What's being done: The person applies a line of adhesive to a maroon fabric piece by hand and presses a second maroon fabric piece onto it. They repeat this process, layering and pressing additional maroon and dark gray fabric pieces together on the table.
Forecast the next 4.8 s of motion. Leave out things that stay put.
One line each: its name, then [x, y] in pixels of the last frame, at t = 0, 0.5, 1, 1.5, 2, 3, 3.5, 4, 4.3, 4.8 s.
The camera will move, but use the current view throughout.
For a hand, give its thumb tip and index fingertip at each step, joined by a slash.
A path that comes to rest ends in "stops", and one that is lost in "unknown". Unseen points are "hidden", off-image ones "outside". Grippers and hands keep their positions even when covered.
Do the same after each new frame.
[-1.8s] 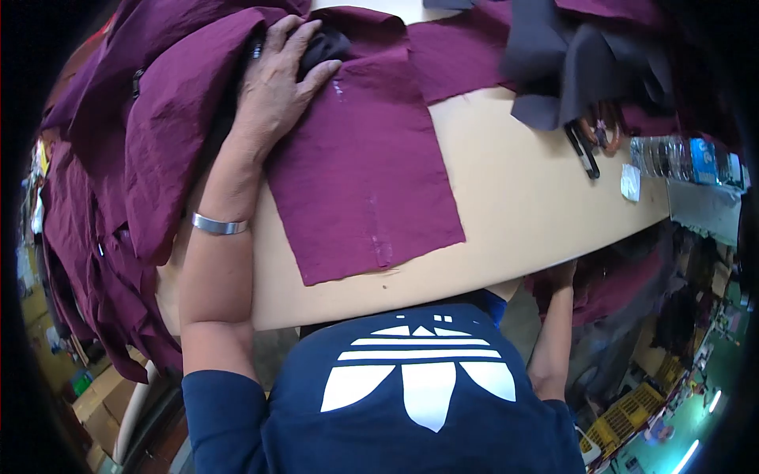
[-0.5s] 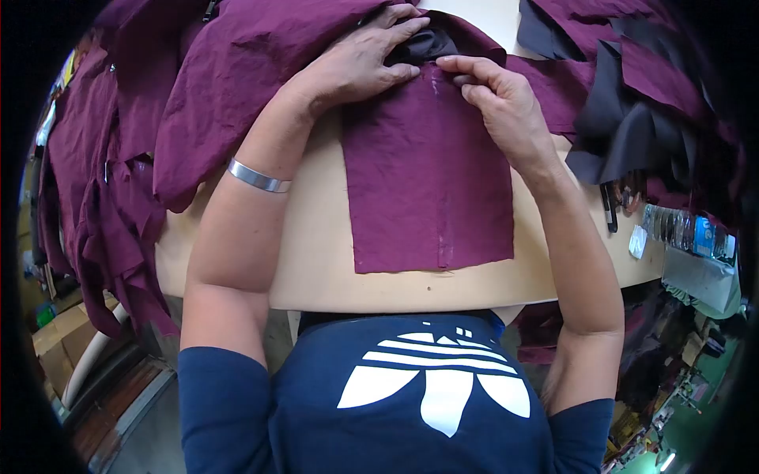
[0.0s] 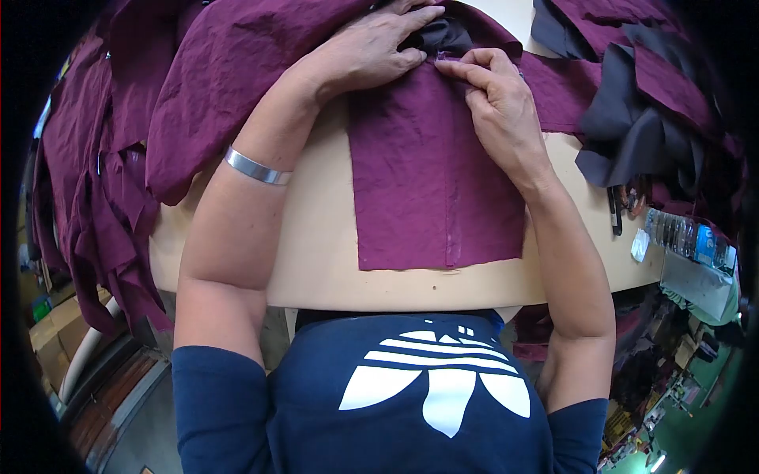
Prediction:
right hand: [469, 87]/[442, 62] [474, 142]/[451, 116] [478, 204]/[455, 172] [468, 269]/[451, 239] [492, 253]/[466, 237] [460, 91]/[433, 64] [465, 93]/[432, 64] [466, 135]/[437, 106] [594, 261]/[597, 225] [566, 287]/[578, 275]

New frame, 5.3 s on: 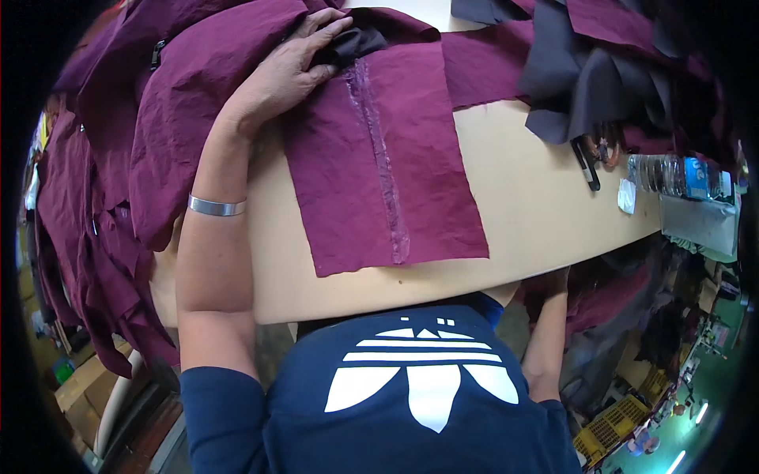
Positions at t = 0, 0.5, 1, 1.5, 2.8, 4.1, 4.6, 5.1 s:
right hand: [543, 244]/[550, 232] [542, 251]/[553, 239] [537, 263]/[555, 251] [551, 182]/[538, 148] [416, 261]/[400, 244] [401, 185]/[381, 174] [419, 265]/[404, 258] [399, 122]/[367, 110]

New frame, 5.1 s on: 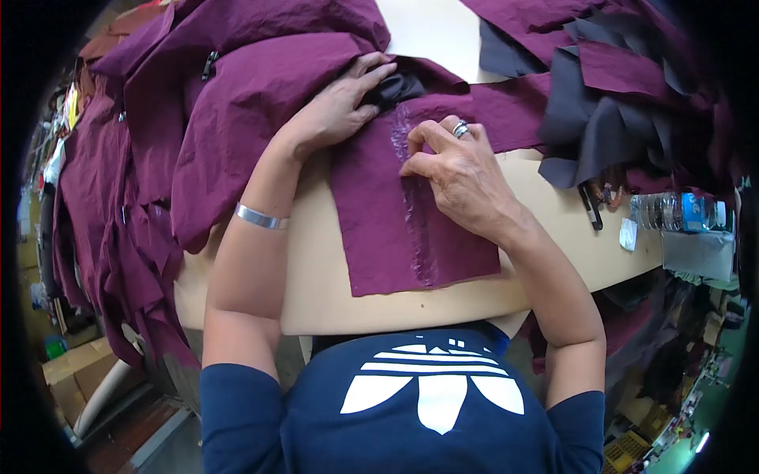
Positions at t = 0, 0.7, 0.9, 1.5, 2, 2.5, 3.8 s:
maroon garment piece with dark gray lining: [356, 160] [227, 67] [288, 35] [276, 128] [266, 124] [295, 131] [340, 189]
left hand: [376, 107]/[395, 65] [272, 76]/[278, 54] [339, 63]/[370, 58] [163, 155]/[169, 154] [312, 15]/[268, 16] [409, 204]/[415, 177] [407, 257]/[432, 240]
right hand: [430, 165]/[403, 151] [514, 127]/[522, 74] [570, 116]/[605, 73] [528, 118]/[561, 63] [519, 121]/[535, 65] [603, 110]/[631, 82] [489, 260]/[488, 228]

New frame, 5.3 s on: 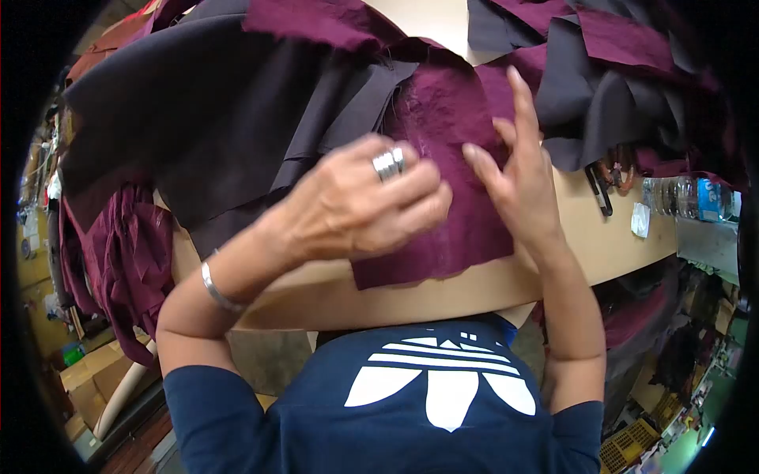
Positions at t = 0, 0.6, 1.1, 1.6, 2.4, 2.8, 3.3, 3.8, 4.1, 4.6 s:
maroon garment piece with dark gray lining: [326, 107] [320, 97] [351, 107] [367, 120] [382, 139] [369, 159] [391, 144] stops
left hand: [411, 190]/[427, 179] [367, 135]/[371, 114] [393, 178]/[396, 147] [383, 198]/[402, 143] [331, 173]/[377, 139] [370, 235]/[403, 216] [469, 208]/[486, 191] [468, 201]/[477, 185] [461, 204]/[469, 188] [463, 199]/[472, 183]
right hand: [470, 148]/[514, 72] [457, 112]/[473, 46] [458, 83]/[430, 25] [535, 149]/[538, 88] [512, 118]/[510, 72] [465, 118]/[451, 67] [505, 156]/[500, 101] [510, 159]/[503, 109] stops

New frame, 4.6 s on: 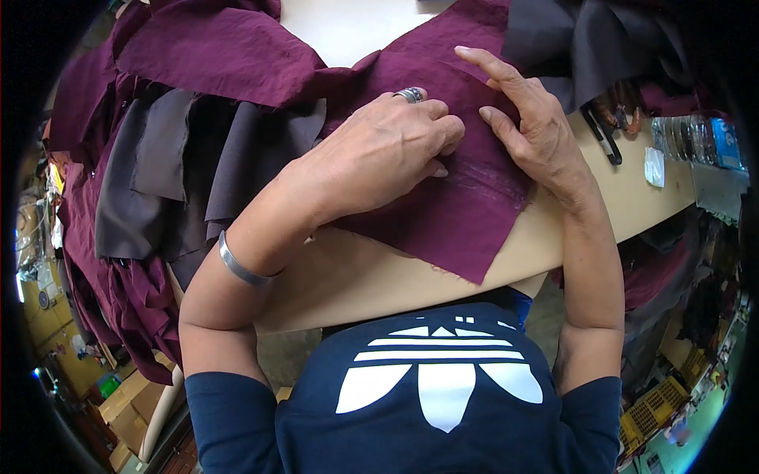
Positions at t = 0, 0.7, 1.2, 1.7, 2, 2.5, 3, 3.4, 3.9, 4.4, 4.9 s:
maroon garment piece with dark gray lining: [338, 116] [336, 117] [334, 120] [331, 123] [328, 124] [328, 124] [318, 111] [318, 111] stops
left hand: [435, 165]/[440, 145] [443, 168]/[441, 160] [437, 174]/[444, 167] [457, 184]/[466, 182] [470, 187]/[488, 187] [453, 183]/[468, 180] [402, 167]/[414, 159] [377, 158]/[393, 148] [345, 145]/[359, 132] [319, 136]/[336, 126] [318, 142]/[334, 132]
right hand: [486, 111]/[463, 52] [483, 111]/[463, 48] [480, 109]/[456, 50] [478, 106]/[452, 56] [476, 106]/[448, 62] [474, 108]/[441, 66] [476, 106]/[432, 64] [478, 106]/[433, 66] [478, 104]/[435, 64] [476, 101]/[436, 62] [472, 101]/[437, 64]

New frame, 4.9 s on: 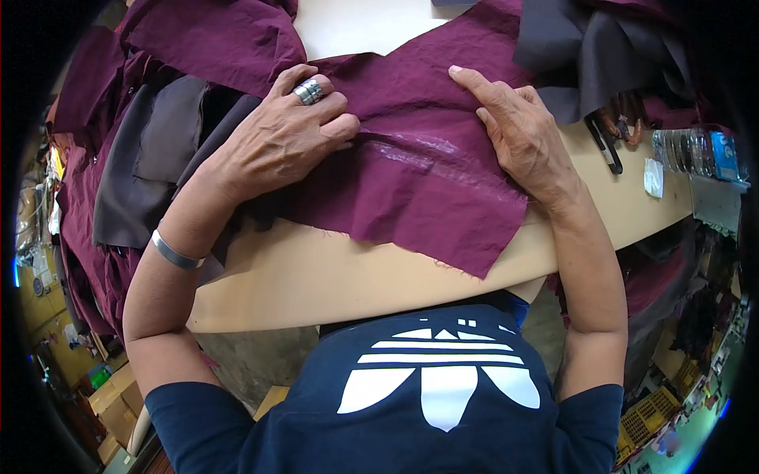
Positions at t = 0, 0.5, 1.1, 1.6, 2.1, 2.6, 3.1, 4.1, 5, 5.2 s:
maroon garment piece with dark gray lining: [332, 113] [329, 114] [294, 124] [316, 132] [323, 135] [319, 136] [316, 133] [312, 126] stops
left hand: [330, 138]/[346, 129] [322, 149]/[339, 140] [378, 176]/[417, 156] [429, 203]/[464, 189] [429, 232]/[470, 210] [436, 243]/[487, 233] [407, 209]/[438, 179] [389, 200]/[424, 166] [372, 193]/[409, 154] [373, 191]/[410, 157]
right hand: [482, 106]/[453, 68] [485, 111]/[454, 75] [443, 103]/[422, 51] [479, 145]/[483, 64] [485, 138]/[479, 75] [487, 141]/[476, 80] [463, 122]/[440, 57] [462, 132]/[438, 57] [443, 172]/[411, 61] [488, 208]/[464, 95]

